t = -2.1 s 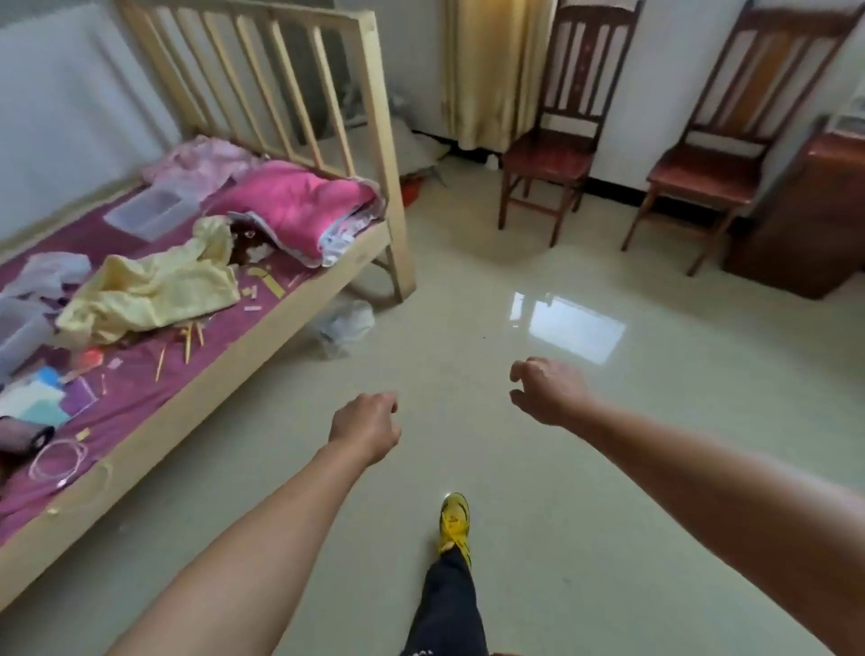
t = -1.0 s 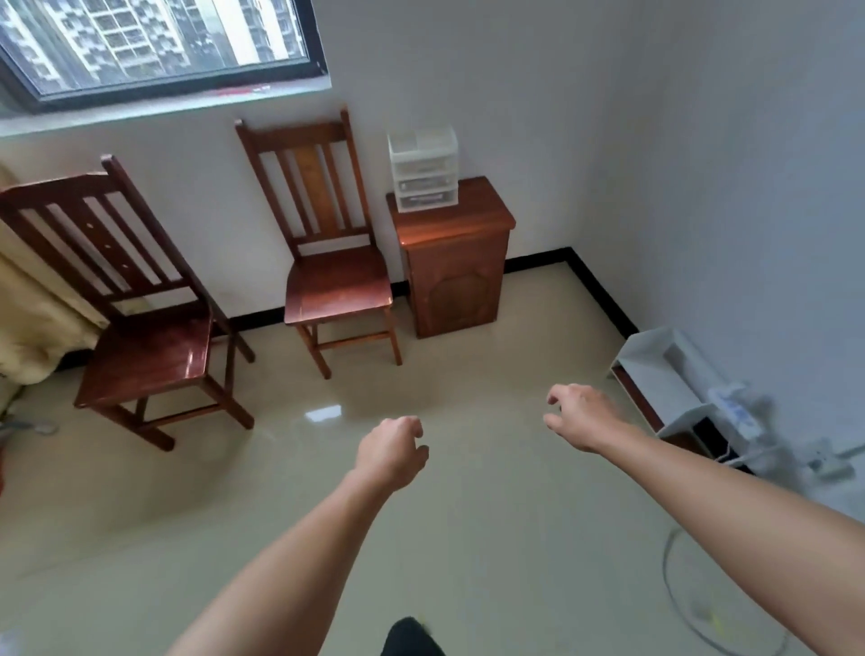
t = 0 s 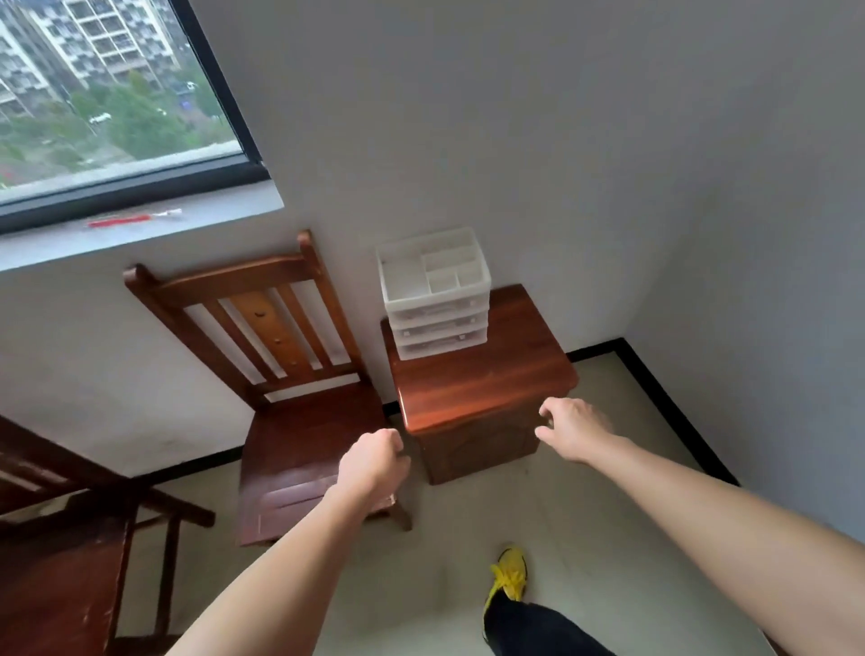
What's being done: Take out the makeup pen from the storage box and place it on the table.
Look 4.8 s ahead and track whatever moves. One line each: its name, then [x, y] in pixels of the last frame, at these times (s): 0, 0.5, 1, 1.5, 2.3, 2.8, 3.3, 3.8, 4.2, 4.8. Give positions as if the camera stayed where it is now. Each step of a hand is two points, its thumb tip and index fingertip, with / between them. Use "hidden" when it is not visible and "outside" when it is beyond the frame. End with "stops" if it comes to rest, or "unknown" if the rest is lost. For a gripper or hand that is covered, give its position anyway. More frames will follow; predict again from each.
clear plastic drawer: [441, 330] [441, 330] [441, 326] [443, 328] [449, 349] stops
thin black makeup pencil: hidden hidden hidden hidden hidden [457, 344] [454, 348] [445, 351] [454, 335] [512, 348]
peach makeup pen: hidden hidden hidden hidden hidden [457, 339] [454, 345] [450, 348] [476, 348] [517, 346]
brown makeup pen with pale cap: hidden hidden hidden hidden hidden [434, 338] [434, 338] [434, 338] [434, 338] [451, 352]
left hand: [400, 456]/[403, 453] [397, 364]/[387, 361] [401, 326]/[395, 323] [404, 336]/[404, 331] [402, 366]/[405, 369] [401, 376]/[408, 371] [400, 374]/[408, 369] [404, 369]/[408, 368] [405, 339]/[410, 338] [433, 364]/[437, 364]
right hand: [540, 426]/[540, 411] [493, 330]/[503, 326] [485, 308]/[486, 305] [484, 311]/[480, 306] [498, 338]/[500, 339] [498, 344]/[498, 340] [469, 333]/[465, 333] [469, 343]/[464, 336] [464, 325]/[467, 332] [509, 350]/[505, 355]

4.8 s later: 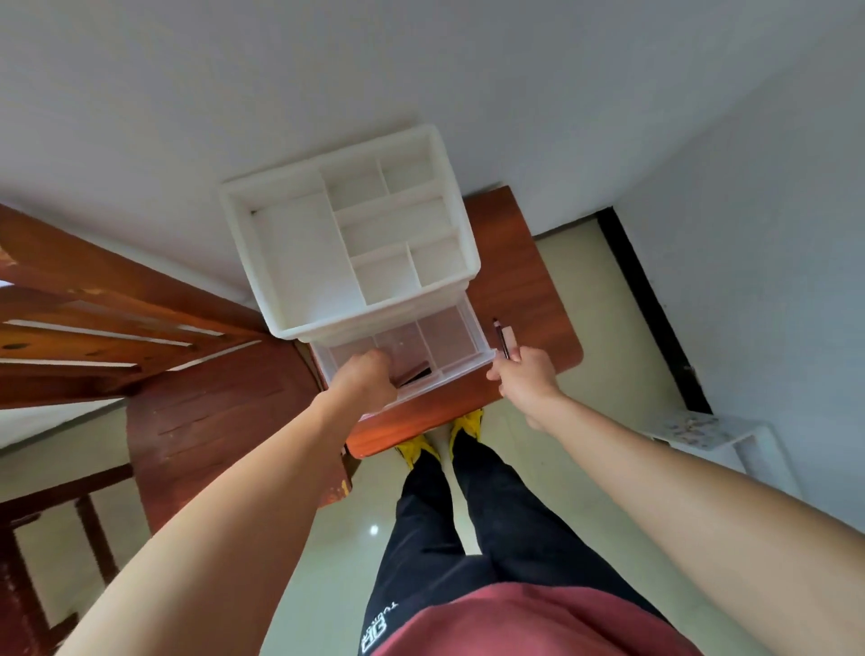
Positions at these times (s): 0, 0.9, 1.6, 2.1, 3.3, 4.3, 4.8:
clear plastic drawer: [406, 356] [390, 338] [387, 326] [387, 326] hidden hidden hidden
thin black makeup pencil: [503, 344] [469, 311] [425, 338] [237, 633] outside outside hidden
peach makeup pen: [511, 342] [475, 311] [429, 343] outside outside hidden hidden
black eyeliner pen: [412, 377] [336, 353] [256, 414] outside outside outside outside
brown makeup pen with pale cap: [409, 372] [334, 347] [248, 411] outside outside outside outside
left hand: [382, 391]/[387, 385] [311, 377]/[315, 368] [236, 452]/[239, 444] outside outside outside outside
right hand: [501, 360]/[495, 370] [443, 345]/[436, 332] [413, 359]/[412, 382] [256, 637]/[279, 618] outside outside unknown

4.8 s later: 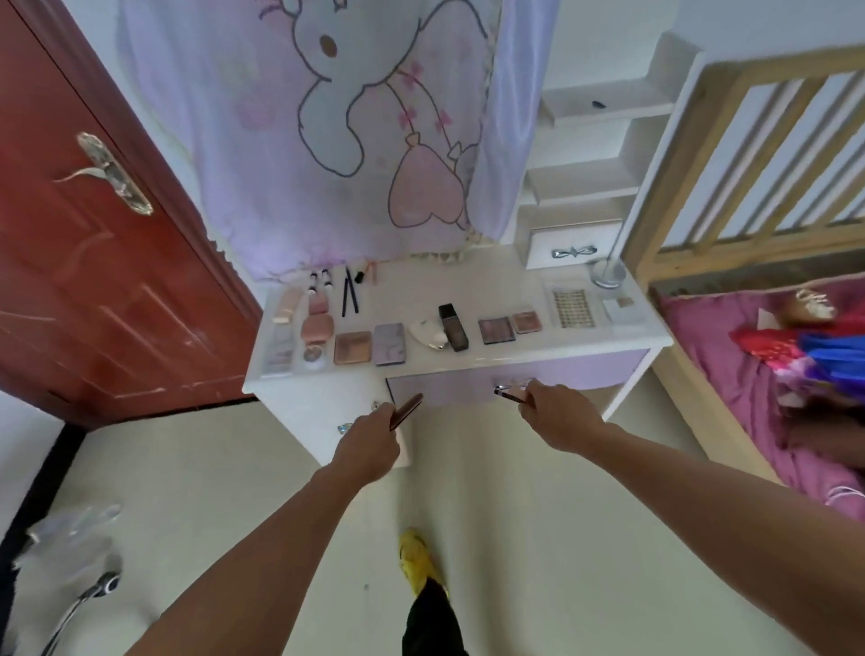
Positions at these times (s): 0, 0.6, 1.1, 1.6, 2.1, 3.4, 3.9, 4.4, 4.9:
thin black makeup pencil: [511, 395] [439, 262] [430, 275] [420, 285] [420, 285] [420, 285] hidden hidden hidden
peach makeup pen: [518, 392] [428, 225] [428, 235] [431, 243] [434, 247] [416, 268] hidden hidden hidden
black eyeliner pen: [407, 413] [373, 278] [392, 290] [410, 295] [410, 295] [410, 295] hidden hidden hidden
brown makeup pen with pale cap: [406, 407] [371, 273] [393, 275] [388, 285] [390, 295] hidden hidden hidden hidden
left hand: [385, 432]/[390, 427] [363, 288]/[365, 289] [392, 291]/[395, 286] [392, 288]/[388, 295] [394, 296]/[383, 298] [557, 431]/[570, 428] outside unknown
right hand: [524, 400]/[534, 405] [443, 263]/[455, 275] [424, 274]/[434, 271] [427, 279]/[442, 281] [433, 284]/[447, 280] [617, 592]/[643, 607] unknown

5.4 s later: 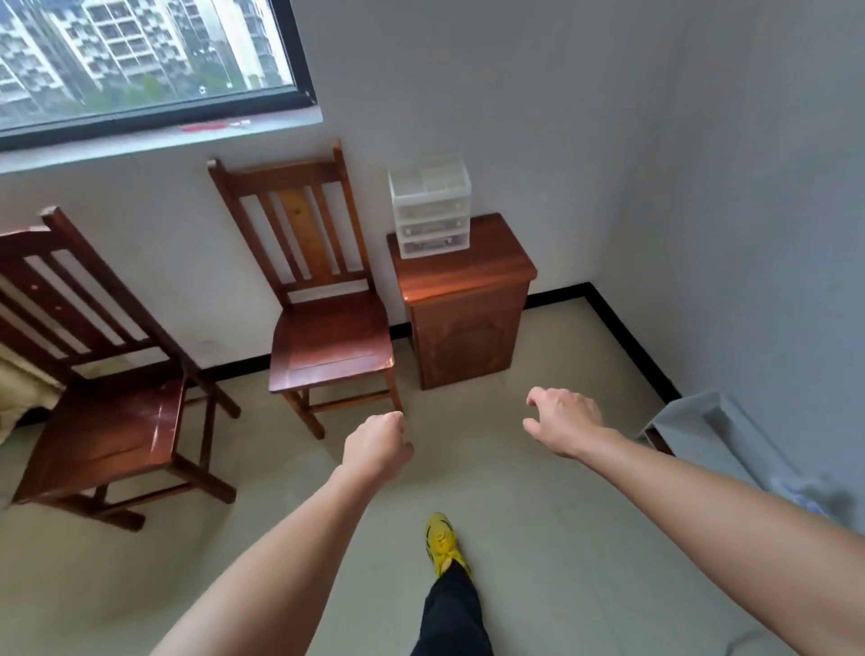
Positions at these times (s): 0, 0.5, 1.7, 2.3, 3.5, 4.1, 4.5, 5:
clear plastic drawer: [434, 246] [434, 246] [436, 240] [436, 242] [444, 251] [447, 260] stops
left hand: [402, 442]/[398, 432] [406, 274]/[405, 275] [412, 237]/[405, 236] [407, 238]/[405, 236] [415, 250]/[410, 252] [413, 266]/[413, 268] stops
right hand: [529, 414]/[533, 402] [493, 262]/[496, 258] [469, 228]/[465, 225] [465, 229]/[464, 227] [482, 242]/[477, 242] [470, 238]/[470, 241] [453, 253]/[441, 252] [442, 258]/[441, 255]

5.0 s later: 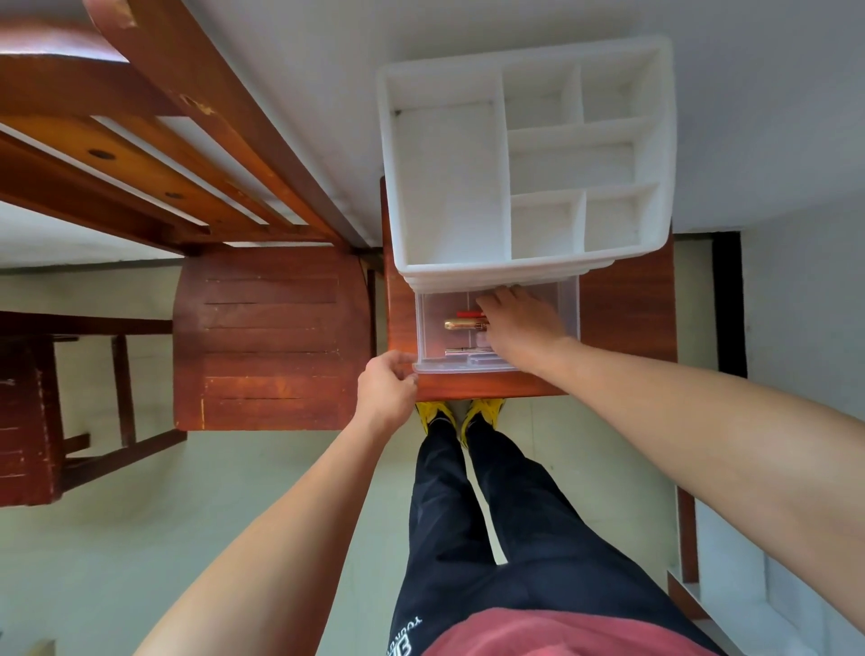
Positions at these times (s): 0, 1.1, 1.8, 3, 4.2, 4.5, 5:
clear plastic drawer: [493, 327] [489, 331] [493, 323] [500, 318] [517, 365] hidden hidden
gold and red makeup pens: [469, 321] [507, 319] [597, 379] [552, 369] [311, 437] outside outside
pink cosmetic tube: hidden hidden [528, 344] [414, 309] [158, 583] outside outside
left hand: [411, 374]/[415, 358] [438, 333]/[445, 337] [520, 342]/[507, 345] [408, 317]/[405, 317] [147, 604]/[152, 602] outside outside
right hand: [483, 331]/[484, 304] [505, 326]/[521, 307] [574, 349]/[575, 357] [534, 341]/[523, 342] [323, 439]/[335, 422] outside outside

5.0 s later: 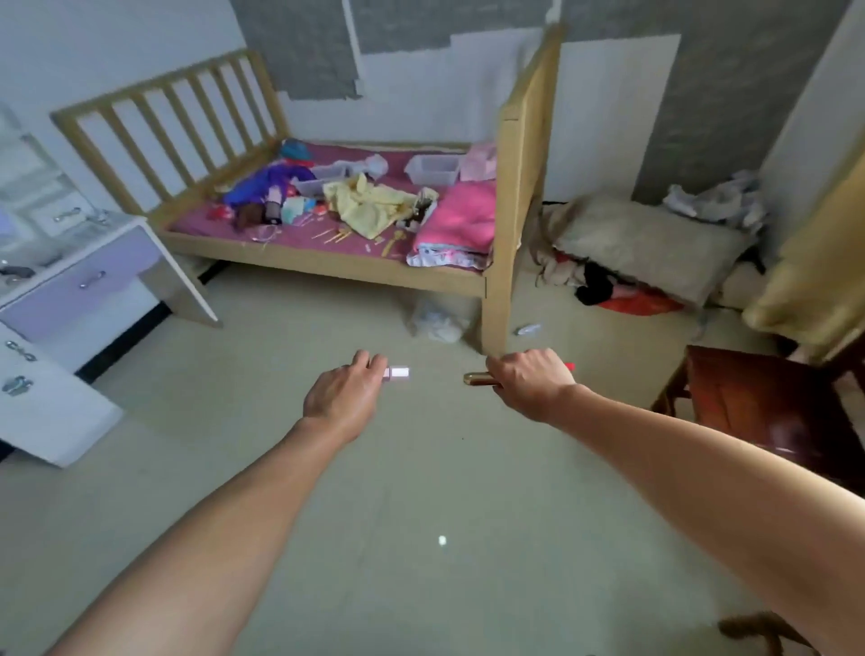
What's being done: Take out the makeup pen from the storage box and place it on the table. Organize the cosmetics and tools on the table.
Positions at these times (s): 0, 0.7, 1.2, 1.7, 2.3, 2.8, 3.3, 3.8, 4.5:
gold and red makeup pens: [493, 377] [249, 265] [105, 221] [74, 210] [10, 230] [3, 226] [17, 241] [26, 251] [25, 248]
pink cosmetic tube: [395, 373] [188, 296] [42, 248] [25, 225] outside outside outside [0, 261] outside
left hand: [369, 379]/[373, 371] [162, 313]/[167, 300] [23, 280]/[26, 259] [11, 247]/[9, 231] outside outside outside [2, 263]/[3, 265] [0, 257]/[2, 261]
right hand: [495, 379]/[499, 371] [248, 259]/[249, 257] [105, 219]/[107, 216] [83, 213]/[84, 205] [24, 234]/[18, 225] [3, 224]/[8, 224] [17, 242]/[23, 242] [26, 252]/[30, 250] [25, 248]/[32, 245]

